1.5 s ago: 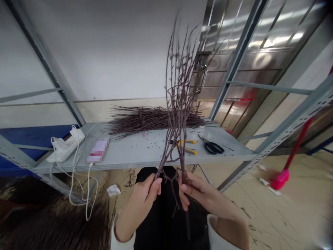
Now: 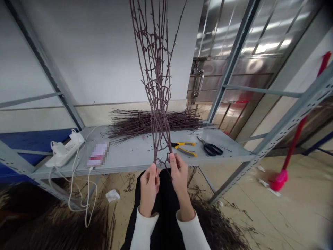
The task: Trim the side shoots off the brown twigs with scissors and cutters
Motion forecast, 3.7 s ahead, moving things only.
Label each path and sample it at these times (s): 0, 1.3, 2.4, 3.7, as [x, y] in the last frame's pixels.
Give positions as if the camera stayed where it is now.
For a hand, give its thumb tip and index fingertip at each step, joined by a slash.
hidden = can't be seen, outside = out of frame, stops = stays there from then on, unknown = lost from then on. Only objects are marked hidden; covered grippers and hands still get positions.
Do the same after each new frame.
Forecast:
brown branching twig: [158, 104] [140, 121] [149, 112] [170, 135]
brown branching twig: [160, 101] [133, 121] [140, 112] [123, 141]
left hand: [155, 164]/[156, 179] [161, 170]/[162, 186] [156, 158]/[158, 171] [167, 173]/[168, 193]
right hand: [172, 154]/[172, 165] [169, 148]/[168, 155] [170, 159]/[168, 162] [180, 152]/[179, 156]

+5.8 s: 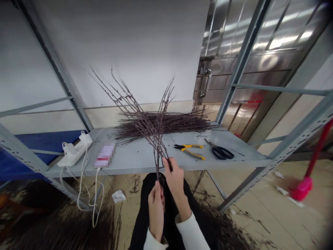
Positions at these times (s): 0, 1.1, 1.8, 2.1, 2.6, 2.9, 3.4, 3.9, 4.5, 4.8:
brown branching twig: [160, 128] [214, 146] [208, 114] [196, 113] [147, 156] [137, 160] [136, 161] [80, 166] [81, 146] [106, 121]
brown branching twig: [143, 122] [168, 111] [238, 109] [216, 106] [162, 116] [182, 113] [234, 125] [261, 126] [240, 131] [244, 132]
left hand: [160, 180]/[162, 197] [188, 186]/[189, 184] [195, 192]/[199, 195] [201, 188]/[201, 182] [175, 161]/[175, 151] [157, 150]/[163, 167] [169, 151]/[172, 172] [137, 171]/[135, 195] [135, 152]/[131, 177] [148, 143]/[139, 165]
right hand: [164, 159]/[164, 165] [194, 161]/[196, 166] [214, 158]/[206, 162] [203, 161]/[200, 163] [188, 161]/[186, 162] [189, 157]/[187, 164] [206, 156]/[199, 166] [242, 160]/[233, 176] [228, 156]/[218, 167] [227, 156]/[218, 166]

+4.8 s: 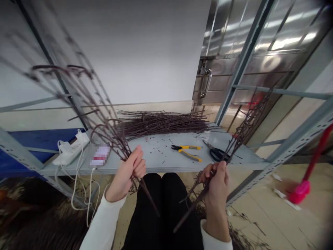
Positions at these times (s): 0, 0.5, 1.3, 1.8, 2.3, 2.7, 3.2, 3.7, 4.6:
brown branching twig: [99, 122] [166, 126] [162, 120] [156, 108] [160, 117] hidden hidden hidden hidden
brown branching twig: [241, 135] [247, 132] [231, 130] [230, 131] [222, 127] [202, 123] [163, 125] [130, 119] [138, 109]
left hand: [142, 145]/[132, 167] [158, 144]/[152, 153] [156, 123]/[156, 118] [154, 108]/[152, 105] [160, 118]/[157, 114] [181, 141]/[189, 147] [172, 151]/[174, 151] [154, 146]/[152, 148] [151, 141]/[151, 144]
right hand: [222, 160]/[214, 170] [230, 160]/[223, 171] [217, 158]/[213, 168] [217, 156]/[213, 167] [208, 153]/[204, 164] [191, 155]/[187, 168] [175, 162]/[171, 175] [184, 166]/[171, 173] [160, 170]/[164, 175]

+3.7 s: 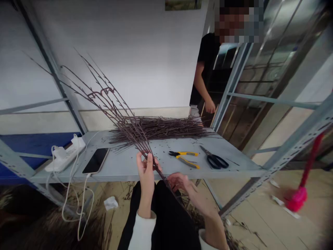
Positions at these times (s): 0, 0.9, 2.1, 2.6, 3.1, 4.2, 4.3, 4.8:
brown branching twig: [127, 125] [136, 115] [145, 113] [140, 111] [135, 112] [133, 112] [135, 111] [143, 112]
small brown side shoot: hidden hidden hidden hidden hidden [167, 209] [167, 204] [162, 204]
right hand: [181, 175]/[168, 181] [158, 178]/[161, 183] [161, 174]/[162, 181] [163, 185]/[160, 182] [163, 188]/[160, 186] [162, 205]/[162, 214] [171, 195]/[171, 195] [169, 217]/[156, 201]

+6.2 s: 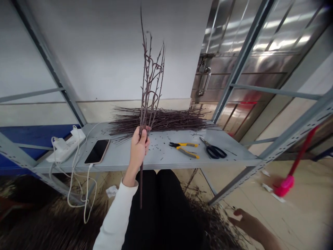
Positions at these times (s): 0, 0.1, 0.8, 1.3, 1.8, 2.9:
brown branching twig: [150, 101] [152, 99] [165, 116] [161, 133] [173, 145] [174, 146]
left hand: [148, 128]/[150, 130] [149, 128]/[151, 130] [149, 150]/[153, 153] [148, 161]/[151, 165] [152, 167]/[154, 174] [155, 169]/[157, 174]
right hand: [230, 215]/[235, 220] [228, 208]/[233, 214] [153, 188]/[154, 198] [160, 163]/[156, 169] unknown

